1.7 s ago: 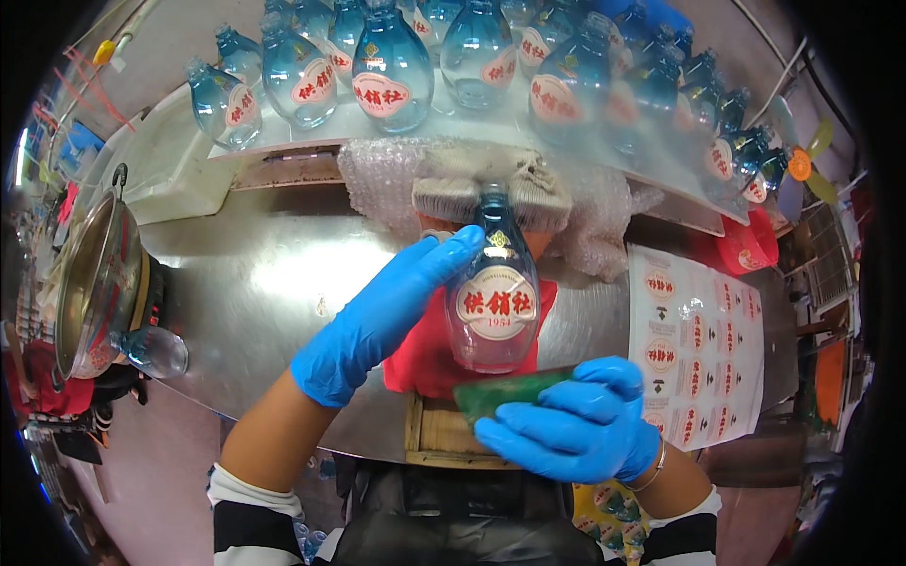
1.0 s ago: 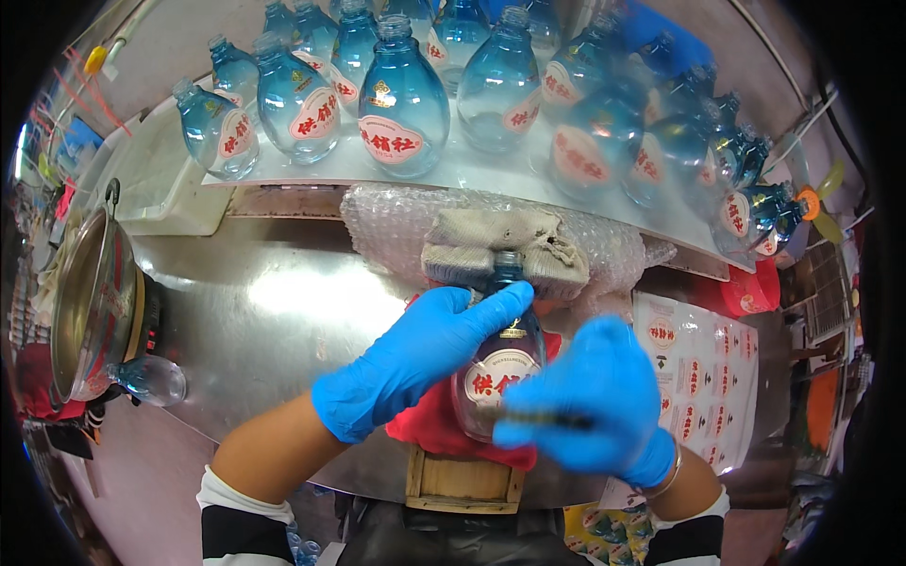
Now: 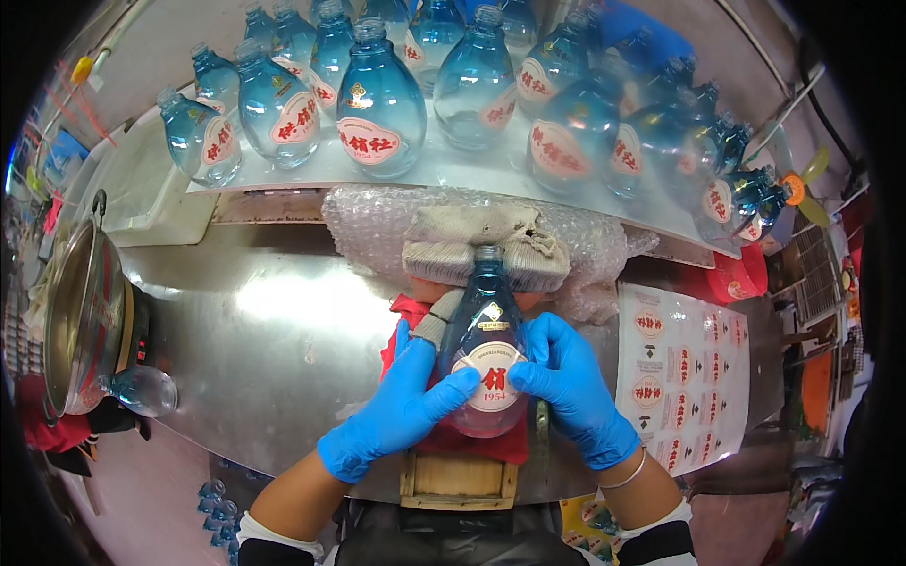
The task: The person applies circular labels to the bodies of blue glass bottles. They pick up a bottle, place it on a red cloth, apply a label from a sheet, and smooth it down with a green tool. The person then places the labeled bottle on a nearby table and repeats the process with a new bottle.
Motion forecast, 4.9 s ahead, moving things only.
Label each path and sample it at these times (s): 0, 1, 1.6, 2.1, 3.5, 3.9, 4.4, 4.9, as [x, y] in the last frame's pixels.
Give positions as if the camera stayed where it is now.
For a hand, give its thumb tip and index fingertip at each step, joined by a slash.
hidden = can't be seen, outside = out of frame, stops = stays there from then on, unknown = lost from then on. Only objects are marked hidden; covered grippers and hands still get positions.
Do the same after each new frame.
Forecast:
green scraper: [541, 424] [554, 438] [535, 434] [555, 429] [545, 386] [570, 419] [570, 432] [555, 358]
left hand: [473, 373]/[459, 303] [462, 373]/[456, 304] [464, 353]/[464, 308] [439, 346]/[443, 298] [487, 423]/[497, 367] [453, 396]/[401, 311] [450, 381]/[446, 323] [495, 430]/[480, 324]
right hand: [504, 372]/[539, 358] [515, 379]/[533, 365] [511, 373]/[531, 367] [541, 339]/[532, 351] [564, 352]/[556, 357] [569, 351]/[554, 366] [559, 349]/[546, 365] [560, 326]/[580, 327]

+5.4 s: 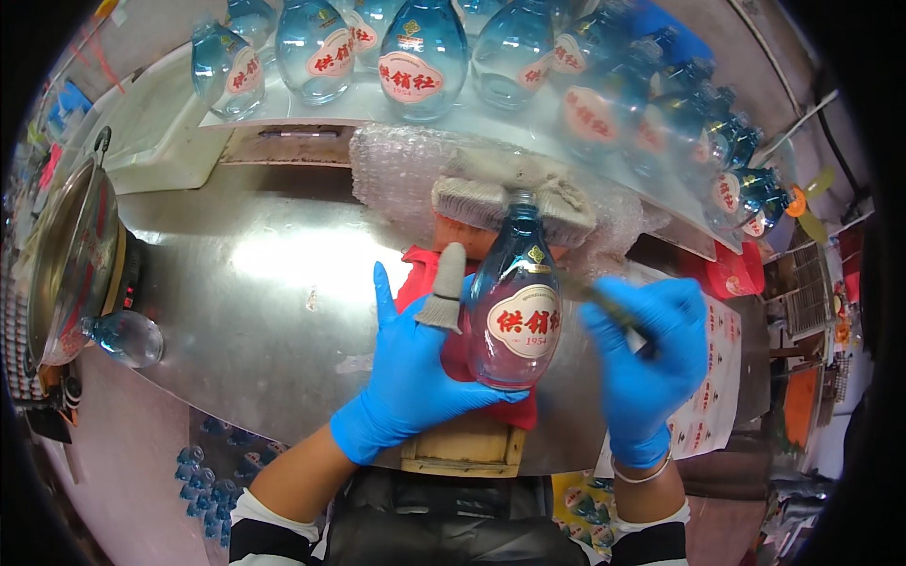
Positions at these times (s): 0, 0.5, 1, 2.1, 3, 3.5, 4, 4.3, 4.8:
blue glass bottle: [515, 304] [507, 301] [498, 296] [490, 296] [387, 365] [177, 549] [292, 490] stops
green scraper: [602, 306] [564, 414] [599, 367] [565, 376] [535, 375] [417, 396] hidden hidden hidden
left hand: [516, 387]/[467, 250] [513, 386]/[455, 275] [481, 382]/[449, 275] [462, 369]/[452, 281] [355, 365]/[319, 348] [175, 556]/[159, 554] [286, 491]/[282, 491] [281, 490]/[277, 490] [255, 512]/[263, 513]
right hand: [581, 326]/[598, 295] [554, 401]/[569, 374] [569, 384]/[585, 373] [580, 367]/[579, 357] [553, 355]/[512, 351] [400, 407]/[379, 377] [390, 396]/[367, 384] [388, 408]/[379, 399] [386, 425]/[358, 426]

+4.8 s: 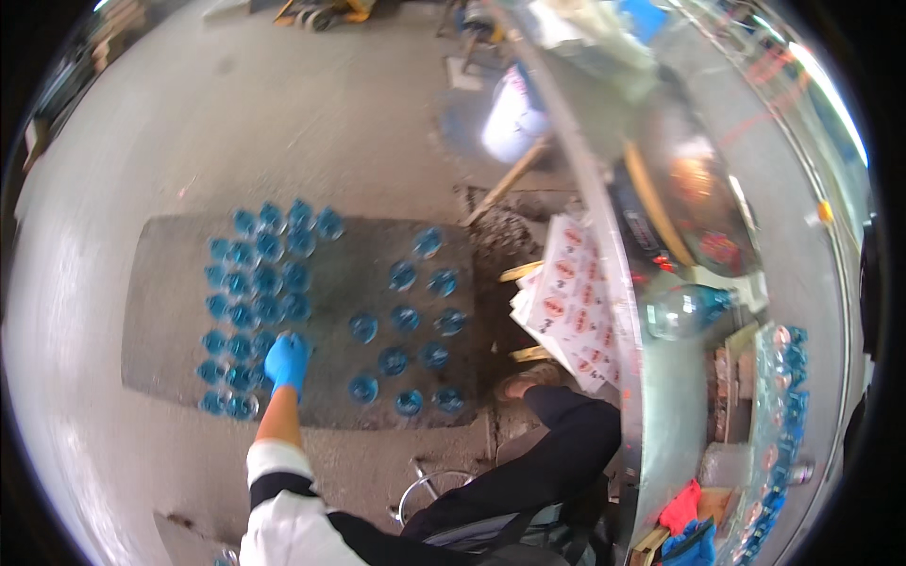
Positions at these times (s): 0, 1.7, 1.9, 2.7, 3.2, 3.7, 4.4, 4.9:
blue glass bottle: [294, 344] [704, 186] [667, 137] hidden hidden hidden [710, 533] [690, 524]
left hand: [296, 336]/[293, 343] [701, 180]/[700, 155] [676, 150]/[671, 135] [639, 105]/[638, 96] unknown
right hand: [711, 532]/[700, 524] outside outside outside outside outside outside outside

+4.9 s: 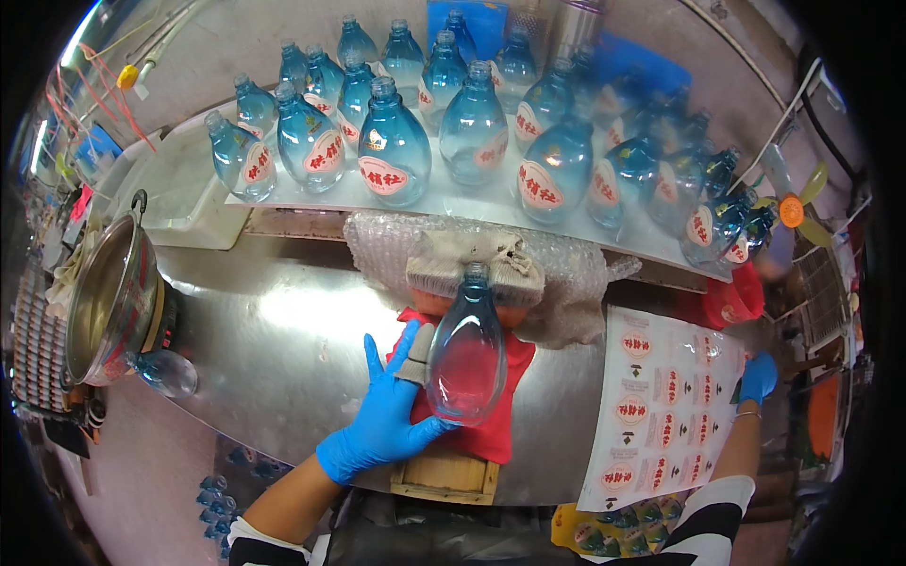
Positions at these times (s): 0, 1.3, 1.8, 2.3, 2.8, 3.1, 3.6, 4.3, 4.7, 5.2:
green scraper: [738, 391] [532, 405] [495, 463] [505, 462] [514, 462] [515, 459] [522, 453] [531, 412] [519, 425] [461, 441]
round red and white label: hidden [471, 379] [471, 377] [472, 367] [478, 356] [475, 356] [476, 355] [479, 360] [484, 360] [489, 361]
left hand: [456, 420]/[428, 330] [463, 409]/[444, 316] [478, 323]/[491, 323] [448, 307]/[477, 310] [453, 383]/[441, 304] [451, 386]/[441, 305] [449, 390]/[439, 303] [460, 396]/[443, 305] unknown
right hand: [752, 350]/[760, 356] [498, 335]/[503, 311] [469, 396]/[498, 342] [481, 394]/[508, 335] [487, 391]/[516, 325] [487, 392]/[512, 326] [491, 389]/[511, 324] [565, 392]/[552, 386] [544, 408]/[546, 403] [468, 477]/[442, 461]

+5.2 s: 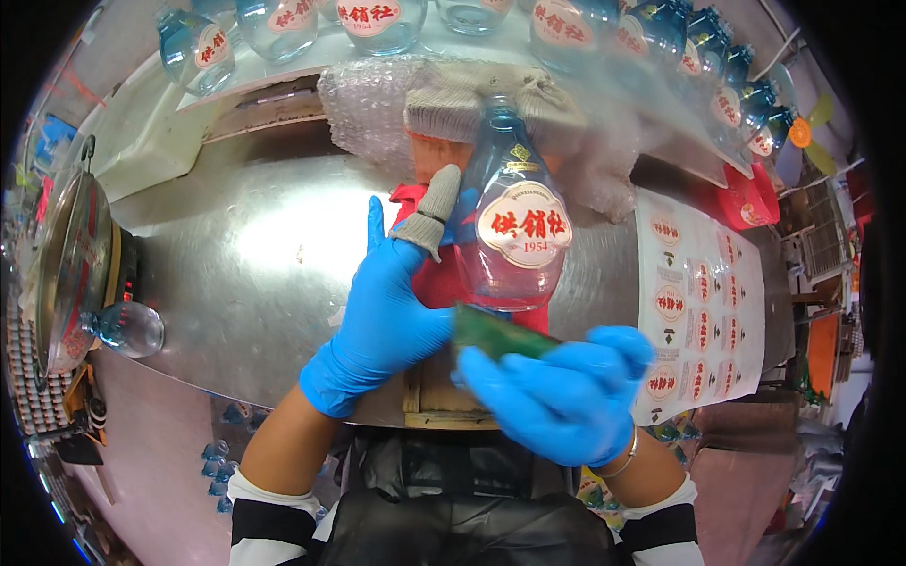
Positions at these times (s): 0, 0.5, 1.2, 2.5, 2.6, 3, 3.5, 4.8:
green scraper: [498, 340] [514, 337] [590, 297] [615, 137] [615, 268] [588, 320] [572, 313] [587, 318]
round red and white label: [524, 225] [504, 229] [500, 240] [526, 253] [524, 254] [516, 258] [510, 251] [502, 252]
left hand: [489, 307]/[447, 169] [477, 309]/[450, 212] [458, 223]/[457, 181] [482, 244]/[458, 184] [491, 244]/[467, 184] [484, 237]/[468, 177] [478, 230]/[465, 176] [452, 212]/[464, 190]
right hand: [511, 391]/[479, 371] [529, 375]/[501, 371] [600, 325]/[587, 330] [616, 90]/[598, 107] [596, 174]/[595, 195] [533, 244]/[568, 246] [532, 252]/[557, 242] [541, 228]/[548, 239]

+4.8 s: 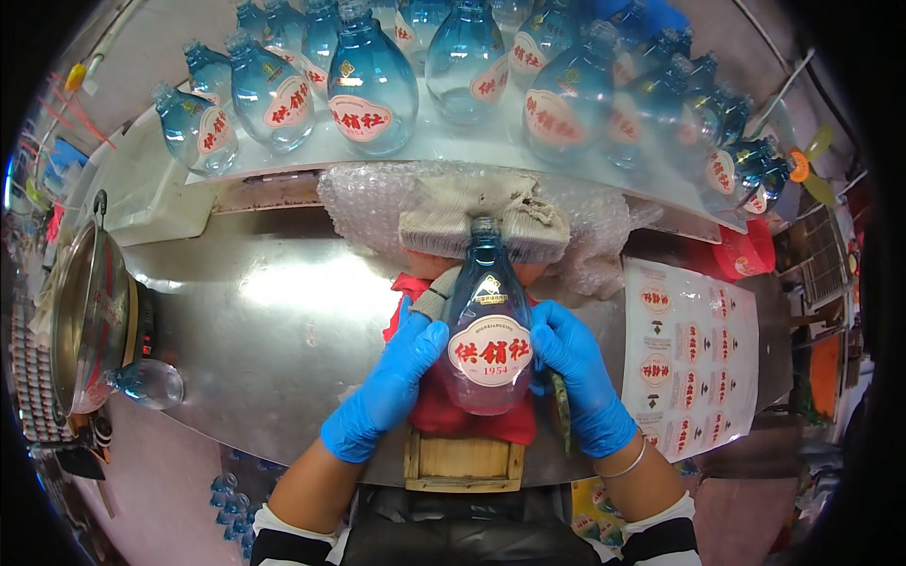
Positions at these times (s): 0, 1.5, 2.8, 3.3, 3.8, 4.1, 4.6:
green scraper: [562, 410] [583, 318] [602, 388] [570, 361] [581, 376] [559, 356] [568, 306]
left hand: [444, 322]/[458, 284] [521, 419]/[448, 308] [475, 404]/[473, 368] [472, 409]/[468, 351] [479, 398]/[505, 338] [481, 401]/[431, 323] [494, 402]/[469, 303]
right hand: [524, 334]/[533, 337] [589, 297]/[601, 289] [574, 403]/[596, 373] [597, 374]/[581, 374] [588, 372]/[597, 352] [569, 345]/[580, 326] [571, 295]/[583, 278]

